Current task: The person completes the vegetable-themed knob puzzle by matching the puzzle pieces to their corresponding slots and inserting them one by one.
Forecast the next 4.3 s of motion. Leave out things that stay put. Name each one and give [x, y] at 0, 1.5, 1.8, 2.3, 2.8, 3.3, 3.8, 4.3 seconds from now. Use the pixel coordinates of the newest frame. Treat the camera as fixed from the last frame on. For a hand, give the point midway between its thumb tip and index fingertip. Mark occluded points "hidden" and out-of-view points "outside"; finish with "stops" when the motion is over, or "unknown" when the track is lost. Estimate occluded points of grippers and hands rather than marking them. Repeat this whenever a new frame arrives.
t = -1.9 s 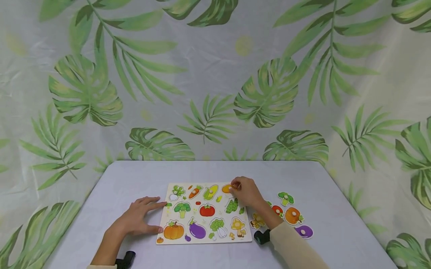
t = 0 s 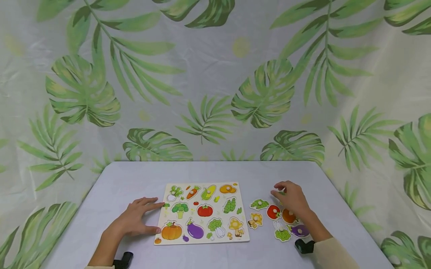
green broccoli puzzle piece: [283, 191] [281, 195] [278, 193] [268, 190] [252, 184] [230, 183] [212, 185] [197, 194]
right hand: [275, 190] [284, 194] [283, 192] [273, 189] [256, 184] [234, 182] [216, 185] [202, 193]

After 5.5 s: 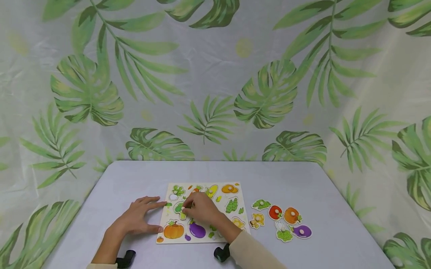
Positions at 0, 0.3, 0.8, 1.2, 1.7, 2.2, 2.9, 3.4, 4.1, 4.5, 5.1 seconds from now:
red tomato puzzle piece: [275, 213] [275, 213] [275, 213] [275, 213] [275, 213] [275, 213] [275, 213] [275, 213] [275, 213] [276, 210] [266, 201]
right hand: [186, 208] [185, 207] [184, 207] [187, 205] [200, 201] [219, 199] [263, 202] [278, 208] [279, 211] [279, 208] [268, 199]

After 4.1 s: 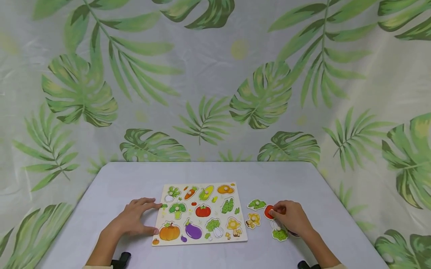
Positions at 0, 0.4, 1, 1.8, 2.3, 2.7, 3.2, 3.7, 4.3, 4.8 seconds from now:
red tomato puzzle piece: [271, 212] [271, 210] [262, 201] [234, 196] [217, 200] [207, 203] [202, 208] stops
right hand: [274, 210] [274, 208] [264, 199] [236, 195] [218, 198] [209, 202] [204, 205] [203, 207] [203, 208] [207, 206]

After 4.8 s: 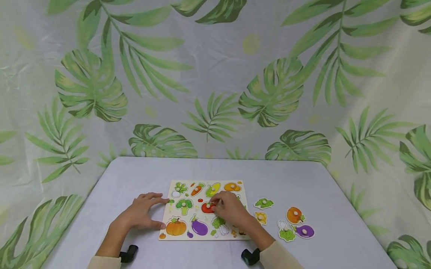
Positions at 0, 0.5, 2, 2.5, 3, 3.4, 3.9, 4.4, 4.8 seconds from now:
green pea pod puzzle piece: [264, 203] [264, 203] [264, 204] [264, 204] [265, 200] [264, 198] [253, 197] [242, 201] [235, 204]
right hand: [213, 204] [227, 196] [266, 201] [267, 202] [267, 199] [266, 197] [256, 197] [244, 199] [239, 202]

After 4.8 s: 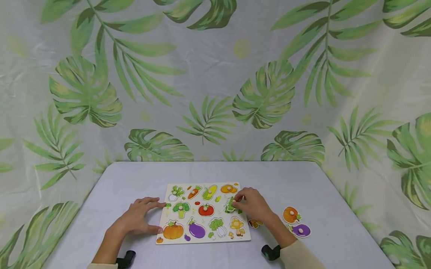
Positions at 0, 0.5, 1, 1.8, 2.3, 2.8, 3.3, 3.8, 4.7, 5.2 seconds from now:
orange pumpkin puzzle piece: [290, 214] [290, 214] [290, 214] [290, 214] [290, 214] [290, 214] [290, 214] [290, 214] [285, 206] [268, 198]
right hand: [235, 203] [233, 204] [232, 204] [236, 201] [250, 199] [271, 200] [282, 208] [290, 210] [287, 205] [270, 197]

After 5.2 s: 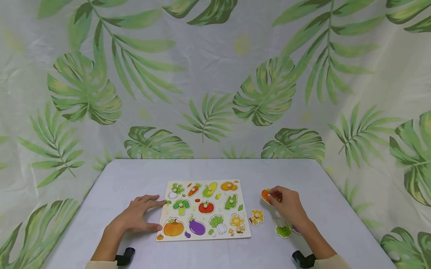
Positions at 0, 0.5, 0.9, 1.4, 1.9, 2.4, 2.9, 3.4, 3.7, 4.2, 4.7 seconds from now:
orange pumpkin puzzle piece: [268, 196] [250, 195] [233, 197] [213, 203] [198, 207] [185, 215] [175, 221] [170, 228] stops
right hand: [270, 195] [252, 195] [236, 197] [216, 202] [200, 206] [188, 213] [179, 219] [174, 226] stops

